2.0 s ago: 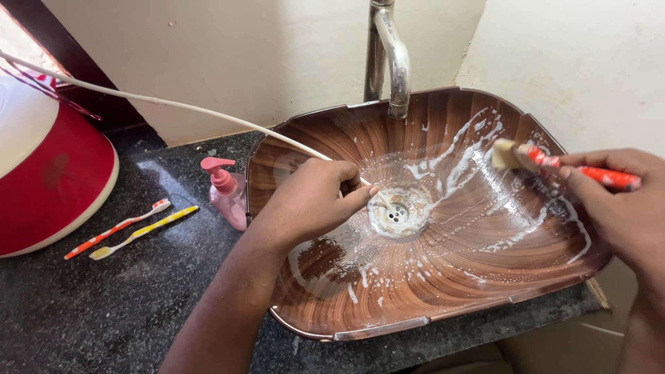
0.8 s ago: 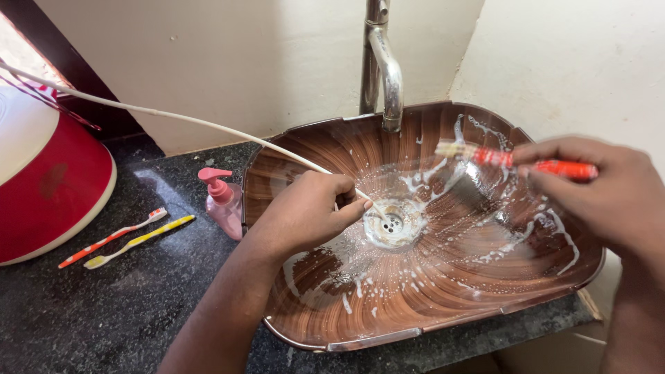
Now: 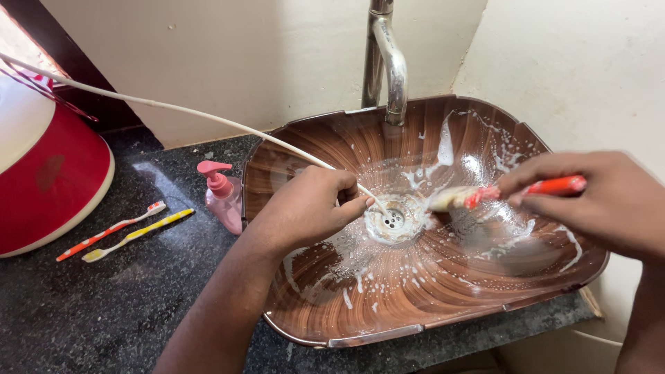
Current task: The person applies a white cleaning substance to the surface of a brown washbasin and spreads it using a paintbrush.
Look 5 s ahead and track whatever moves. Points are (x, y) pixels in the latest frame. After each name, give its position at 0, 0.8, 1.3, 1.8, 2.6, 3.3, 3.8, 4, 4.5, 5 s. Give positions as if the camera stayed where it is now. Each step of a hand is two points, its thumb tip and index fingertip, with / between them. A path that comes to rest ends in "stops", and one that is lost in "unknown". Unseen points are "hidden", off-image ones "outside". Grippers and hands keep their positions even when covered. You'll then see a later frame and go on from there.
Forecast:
orange-handled paintbrush: (497, 193) (486, 182) (459, 161) (402, 131) (467, 102) (536, 112) (620, 187) (567, 193) (464, 155) (475, 122)
right hand: (511, 207)/(509, 197) (507, 193)/(497, 187) (473, 153)/(468, 146) (416, 136)/(410, 122) (481, 96)/(483, 92) (547, 95)/(547, 96) (647, 159)/(644, 161) (582, 185)/(580, 183) (482, 167)/(477, 160) (474, 147)/(474, 137)

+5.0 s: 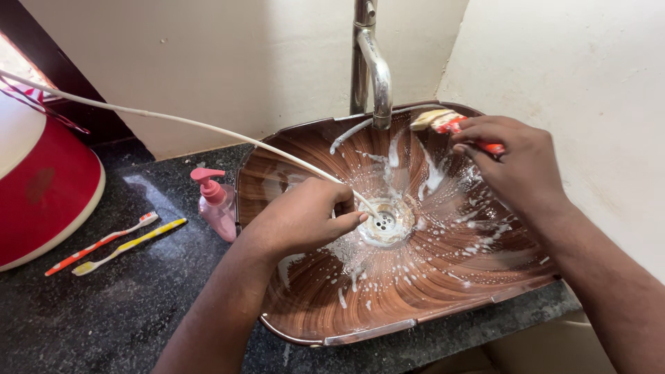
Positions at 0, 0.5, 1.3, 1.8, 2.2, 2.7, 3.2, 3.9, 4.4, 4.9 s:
orange-handled paintbrush: (457, 127) (439, 174) (415, 184) (417, 183) (428, 178) (461, 174) (522, 154) (545, 223) (573, 176) (550, 206)
left hand: (363, 217)/(347, 216) (362, 225)/(345, 224) (363, 228)/(347, 223) (365, 231)/(348, 226) (364, 231)/(348, 226) (365, 233)/(353, 226) stops
right hand: (457, 150)/(456, 141) (451, 179)/(447, 173) (429, 200)/(426, 196) (434, 198)/(427, 193) (443, 187)/(437, 181) (475, 176)/(471, 176) (539, 164)/(536, 163) (552, 217)/(557, 211) (572, 176)/(571, 179) (558, 201)/(568, 205)

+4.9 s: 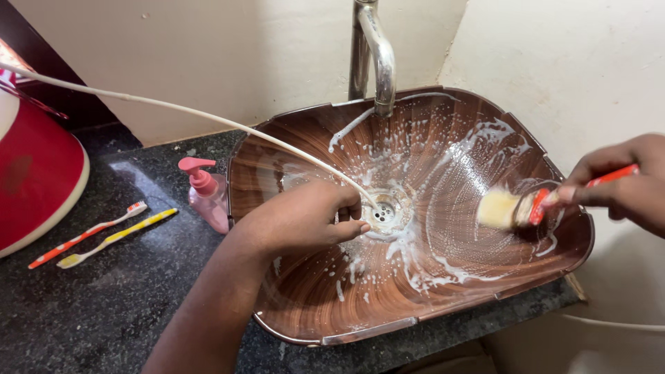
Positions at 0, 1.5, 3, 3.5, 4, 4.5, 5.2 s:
orange-handled paintbrush: (554, 197) (572, 240) (480, 176) (497, 186) (510, 137) (428, 132) (321, 147)
thin white hose: (189, 110) (187, 111) (182, 114) (181, 112) (176, 113) (174, 110) (133, 95)
left hand: (363, 229)/(353, 217) (362, 230)/(355, 216) (358, 231)/(352, 219) (360, 232)/(355, 219) (360, 233)/(355, 220) (364, 226)/(353, 214) (322, 157)/(309, 156)
right hand: (563, 192)/(572, 196) (588, 223)/(600, 224) (507, 197)/(516, 195) (521, 197)/(526, 193) (515, 144)/(517, 132) (452, 142)/(447, 137) (354, 174)/(335, 166)

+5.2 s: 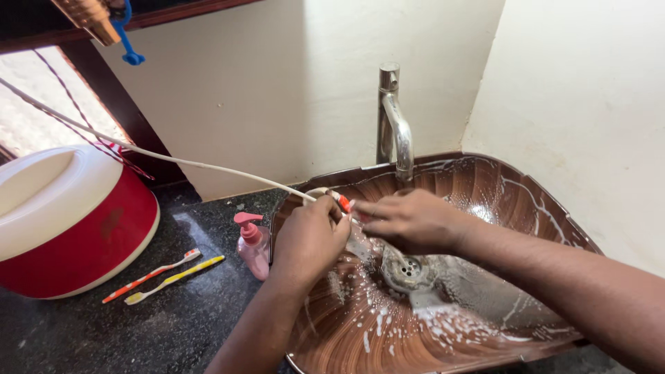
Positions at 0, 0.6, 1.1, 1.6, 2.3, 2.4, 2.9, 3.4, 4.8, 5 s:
orange-handled paintbrush: (349, 207) (363, 213) (351, 208) (357, 204) (362, 208) (369, 209) (398, 204) (424, 200) (404, 190) (420, 184)
thin white hose: (203, 165) (210, 162) (220, 178) (218, 178) (215, 179) (217, 179) (222, 182) stops
left hand: (349, 216)/(338, 215) (344, 216)/(328, 213) (335, 216)/(315, 208) (336, 214)/(314, 215) (343, 223)/(317, 215) (342, 222)/(318, 215) (344, 224)/(318, 218) (344, 225)/(319, 218) stops
right hand: (378, 232)/(361, 223) (382, 246)/(378, 236) (376, 240)/(368, 229) (372, 237)/(371, 231) (381, 243)/(372, 237) (385, 249)/(377, 239) (403, 250)/(401, 237) (418, 248)/(417, 234) (390, 230)/(395, 220) (404, 228)/(406, 218)

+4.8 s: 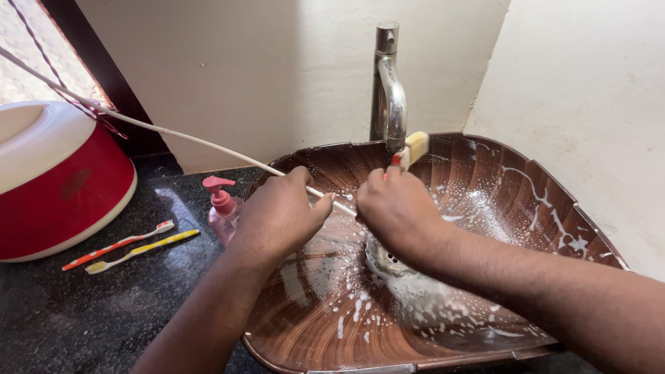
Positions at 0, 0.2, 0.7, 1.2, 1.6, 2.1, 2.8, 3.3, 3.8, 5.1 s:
orange-handled paintbrush: (396, 162) (413, 157) (412, 168) (461, 161) (472, 167) (483, 184) (451, 157) (377, 174) (401, 166) (362, 210)
thin white hose: (195, 139) (194, 138) (193, 140) (194, 139) (205, 142) (204, 145) (208, 147) (206, 150) (209, 147) (206, 140)
left hand: (329, 199)/(302, 185) (330, 199)/(303, 186) (329, 201)/(304, 191) (331, 202)/(308, 189) (335, 206)/(310, 195) (338, 206)/(311, 198) (340, 208)/(311, 198) (338, 210)/(309, 202) (338, 210)/(312, 197) (337, 208)/(311, 194)
right hand: (378, 206)/(384, 195) (394, 205)/(396, 194) (387, 210)/(396, 210) (409, 187)/(414, 184) (421, 185)/(433, 175) (436, 199)/(445, 187) (421, 205)/(426, 189) (365, 215)/(366, 204) (383, 216)/(387, 205) (377, 222)/(378, 214)

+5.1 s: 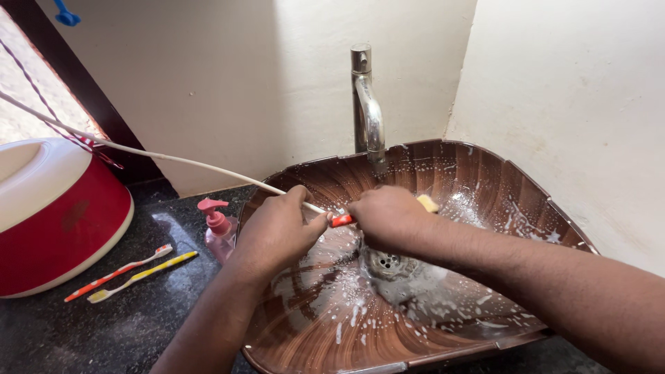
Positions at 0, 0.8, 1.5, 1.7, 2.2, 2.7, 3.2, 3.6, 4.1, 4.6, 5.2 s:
orange-handled paintbrush: (351, 218) (347, 235) (349, 255) (328, 240) (346, 232) (353, 272) (333, 283) (342, 276) (335, 269) (324, 281) (327, 282)
thin white hose: (195, 163) (184, 162) (178, 161) (168, 159) (171, 143) (157, 148) (150, 150) (162, 156) (187, 158) stops
left hand: (325, 218)/(300, 206) (333, 189)/(313, 197) (326, 193)/(309, 205) (316, 180)/(312, 196) (289, 169)/(285, 205) (288, 165)/(282, 198) (274, 159)/(271, 187) (187, 157)/(185, 177) (211, 198)/(229, 198) (208, 202)/(230, 207) (236, 208)/(222, 215)
right hand: (366, 229)/(367, 221) (331, 213)/(326, 208) (328, 239)/(332, 229) (321, 227)/(323, 215) (353, 253)/(337, 241) (346, 282)/(352, 286) (336, 291)/(345, 294) (337, 290)/(345, 288) (338, 287)/(343, 285) (338, 309)/(337, 300) (354, 309)/(327, 300)

